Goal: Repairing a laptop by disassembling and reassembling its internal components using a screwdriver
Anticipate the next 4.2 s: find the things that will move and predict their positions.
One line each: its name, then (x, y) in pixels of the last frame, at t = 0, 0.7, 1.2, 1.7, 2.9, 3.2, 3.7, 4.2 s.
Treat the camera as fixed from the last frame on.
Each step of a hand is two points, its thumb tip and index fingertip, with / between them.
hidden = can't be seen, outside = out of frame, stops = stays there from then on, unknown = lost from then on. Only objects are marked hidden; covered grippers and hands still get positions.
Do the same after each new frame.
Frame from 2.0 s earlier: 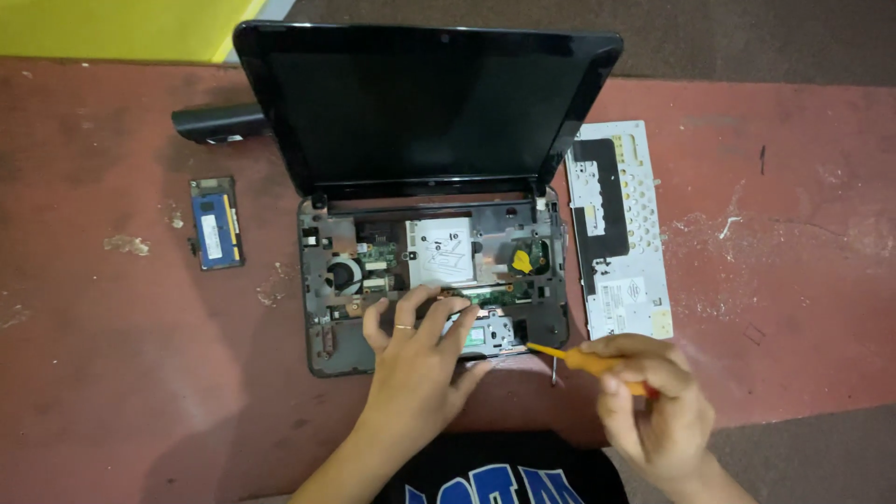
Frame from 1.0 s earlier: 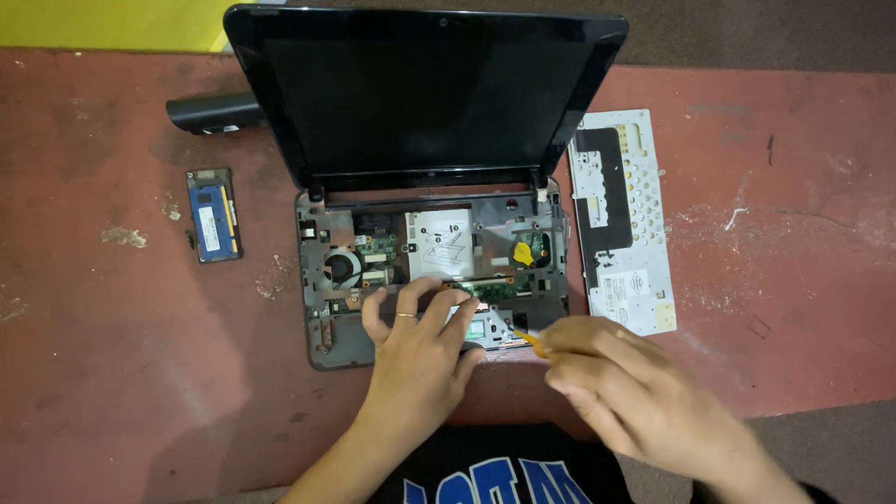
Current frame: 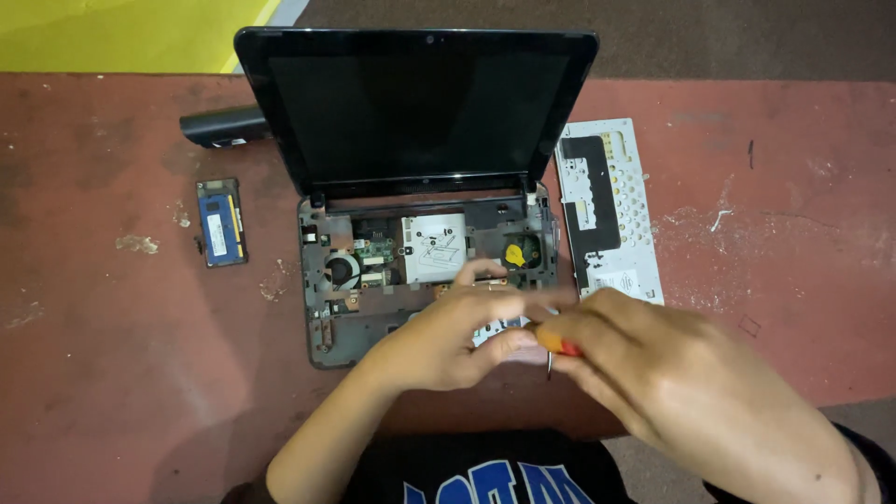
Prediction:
orange screwdriver with red cap: (550, 339) (550, 341) (542, 343) hidden (589, 361) (635, 351) (604, 346) (523, 375)
left hand: (542, 351)/(564, 307) (535, 365)/(574, 312) (529, 357)/(559, 335) (534, 349)/(543, 344) (417, 369)/(391, 293) (368, 339)/(370, 320) (357, 333)/(367, 331) (365, 361)/(381, 363)
right hand: (561, 370)/(559, 337) (542, 358)/(598, 346) (562, 387)/(529, 359) (557, 391)/(514, 335) (605, 380)/(616, 355) (666, 347)/(690, 339) (633, 345)/(656, 332) (574, 379)/(592, 379)

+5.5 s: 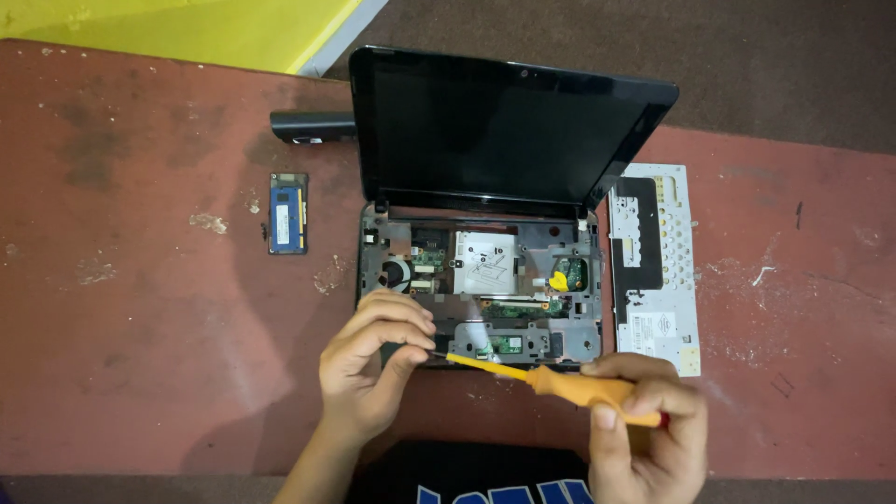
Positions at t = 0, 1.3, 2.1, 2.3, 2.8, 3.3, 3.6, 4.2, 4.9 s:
orange screwdriver with red cap: (554, 382) (508, 361) (470, 351) (481, 358) (481, 357) (483, 355) (485, 353) (480, 356) (474, 369)
left hand: (426, 348)/(433, 345) (444, 362)/(431, 307) (440, 364)/(427, 307) (468, 388)/(446, 318) (471, 379)/(489, 329) (457, 353)/(487, 344) (481, 375)/(476, 350) (481, 380)/(485, 354) (455, 370)/(461, 294)
right hand: (606, 404)/(631, 402) (506, 384)/(525, 377) (467, 385)/(472, 363) (435, 382)/(507, 361) (495, 387)/(472, 336) (490, 397)/(464, 360) (442, 410)/(494, 306) (440, 381)/(515, 360) (448, 380)/(502, 383)

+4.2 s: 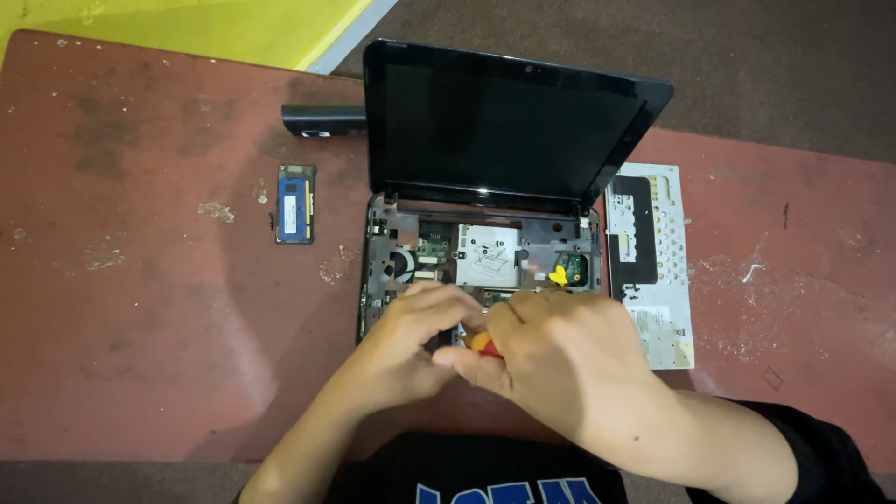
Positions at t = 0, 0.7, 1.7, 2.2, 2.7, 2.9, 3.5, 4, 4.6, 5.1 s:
orange screwdriver with red cap: (482, 343) (475, 355) (742, 376) (709, 353) (712, 345) stops
black laptop palm rest cover: (482, 284) (482, 284) (481, 292) (517, 291) (369, 259) (428, 296) (444, 282) (434, 283) (475, 277) (477, 280)
left hand: (484, 362)/(488, 336) (456, 359)/(463, 283) (449, 376)/(462, 292) (437, 365)/(440, 279) (429, 304)/(461, 302) (371, 311)/(389, 301) (345, 345)/(340, 329) (348, 345)/(336, 322) (389, 329)/(354, 293) (385, 317)/(363, 267)
right hand: (446, 358)/(517, 340) (453, 358)/(505, 360) (749, 341)/(792, 364) (739, 303)/(727, 307) (614, 309)/(591, 263) (624, 308)/(624, 265) (597, 315)/(594, 280) (610, 314)/(609, 291) (596, 312)/(599, 303) (596, 306)/(603, 287)

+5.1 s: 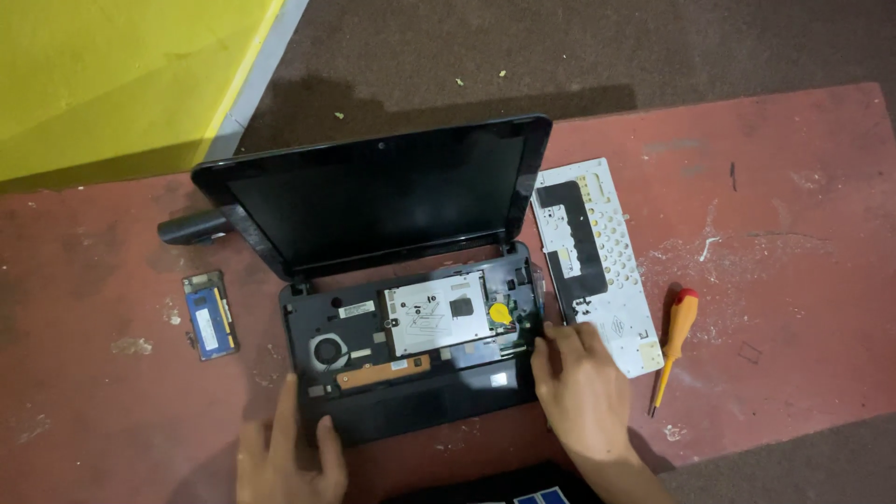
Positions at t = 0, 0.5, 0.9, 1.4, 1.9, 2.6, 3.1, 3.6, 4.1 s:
left hand: (324, 414)/(286, 370) (347, 346)/(299, 296) (402, 364)/(329, 288) (374, 452)/(334, 294) (368, 448)/(339, 290) (459, 441)/(416, 301) (457, 427)/(443, 314) (464, 400)/(456, 316) (463, 398)/(454, 311)
right hand: (542, 340)/(546, 316) (492, 293)/(506, 244) (479, 301)/(505, 246) (492, 422)/(478, 263) (501, 415)/(462, 266) (455, 440)/(451, 344) (504, 421)/(492, 353) (592, 317)/(594, 306) (609, 325)/(607, 317)

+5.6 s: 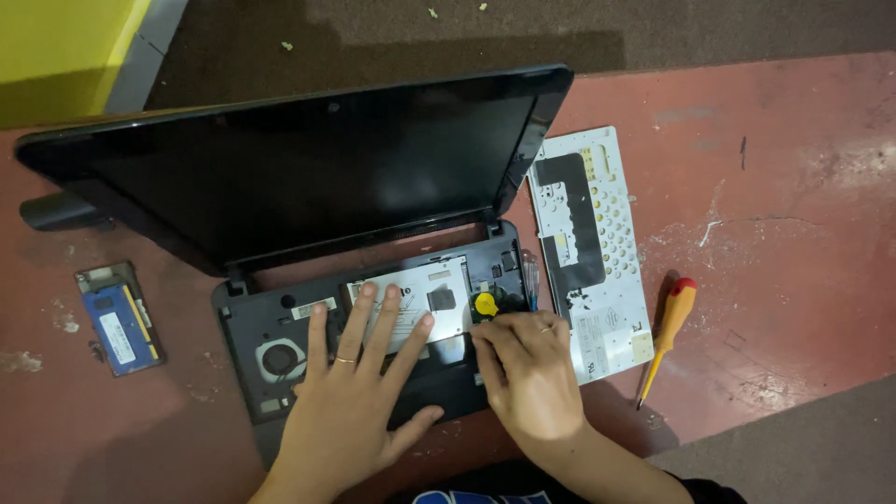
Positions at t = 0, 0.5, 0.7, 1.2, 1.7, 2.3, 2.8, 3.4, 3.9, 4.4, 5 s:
right hand: (477, 338)/(473, 327) (477, 378)/(478, 341) (555, 351)/(554, 326) (595, 322)/(597, 312) (501, 311)/(495, 300) (474, 292)/(471, 289) (494, 298)/(481, 287) (480, 294)/(481, 281) (474, 299)/(469, 293) (471, 311)/(449, 305) (525, 352)/(467, 318)

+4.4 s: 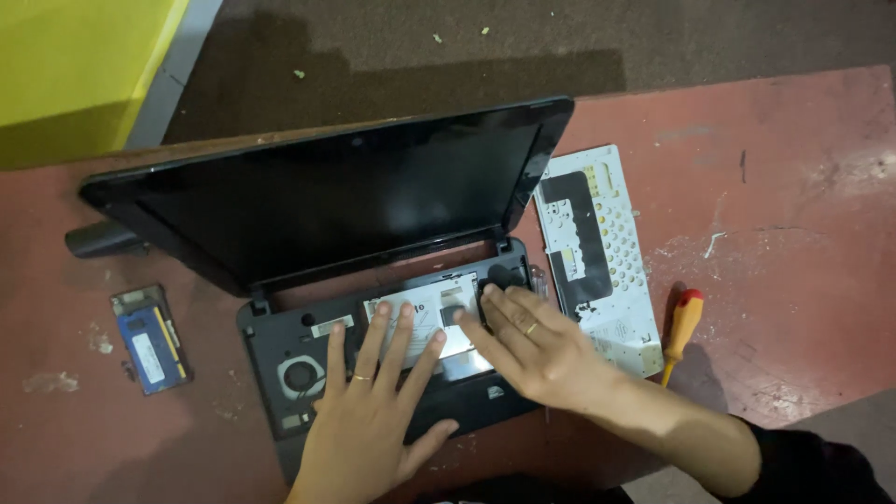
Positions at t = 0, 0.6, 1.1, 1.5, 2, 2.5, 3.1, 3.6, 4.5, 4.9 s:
left hand: (457, 428)/(444, 332) (460, 430)/(448, 337) (461, 427)/(448, 336) (461, 425)/(450, 333) (461, 425)/(451, 331) (461, 424)/(447, 332) (461, 427)/(450, 335) (462, 424)/(451, 333) (371, 456)/(348, 396) (369, 457)/(349, 400)
right hand: (482, 322)/(461, 317) (536, 362)/(479, 329) (608, 330)/(615, 296) (598, 320)/(603, 311) (541, 329)/(543, 316) (530, 317)/(529, 305) (547, 360)/(533, 311) (601, 315)/(599, 302) (424, 379)/(421, 373) (418, 387)/(414, 374)

